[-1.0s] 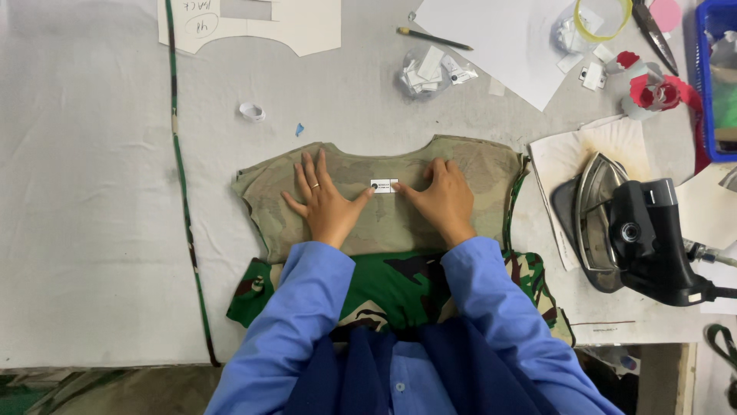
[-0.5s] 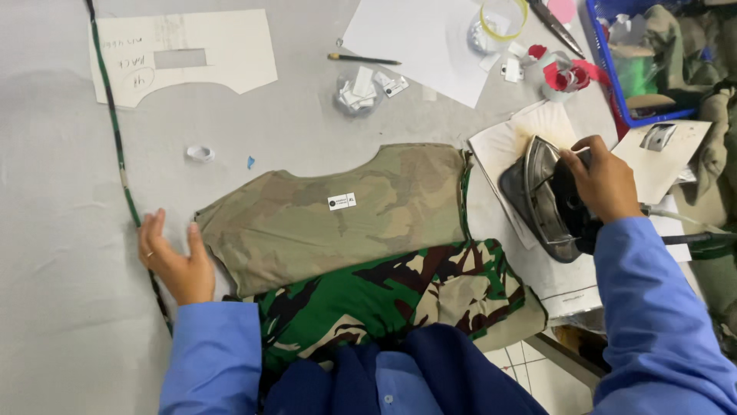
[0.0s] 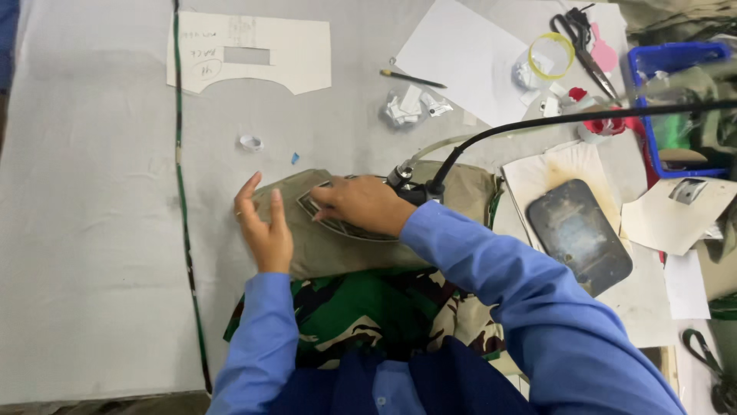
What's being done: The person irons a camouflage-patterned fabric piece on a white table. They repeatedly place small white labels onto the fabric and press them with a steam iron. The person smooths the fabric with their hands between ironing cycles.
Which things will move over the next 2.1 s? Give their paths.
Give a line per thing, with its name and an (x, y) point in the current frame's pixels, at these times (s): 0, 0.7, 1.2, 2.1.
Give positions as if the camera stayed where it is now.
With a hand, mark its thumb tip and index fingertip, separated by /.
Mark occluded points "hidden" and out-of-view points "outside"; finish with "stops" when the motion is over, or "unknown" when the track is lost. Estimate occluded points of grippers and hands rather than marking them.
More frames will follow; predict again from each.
steam iron: (371, 207) (602, 236) (608, 231) (608, 231)
camouflage fabric piece: (368, 309) (368, 309) (390, 303) (376, 219)
left hand: (274, 193)/(259, 178) (356, 287)/(356, 272) (405, 334)/(394, 328) (286, 187)/(280, 186)
right hand: (318, 220)/(325, 195) (597, 185)/(630, 167) (411, 323)/(418, 324) (470, 186)/(465, 176)

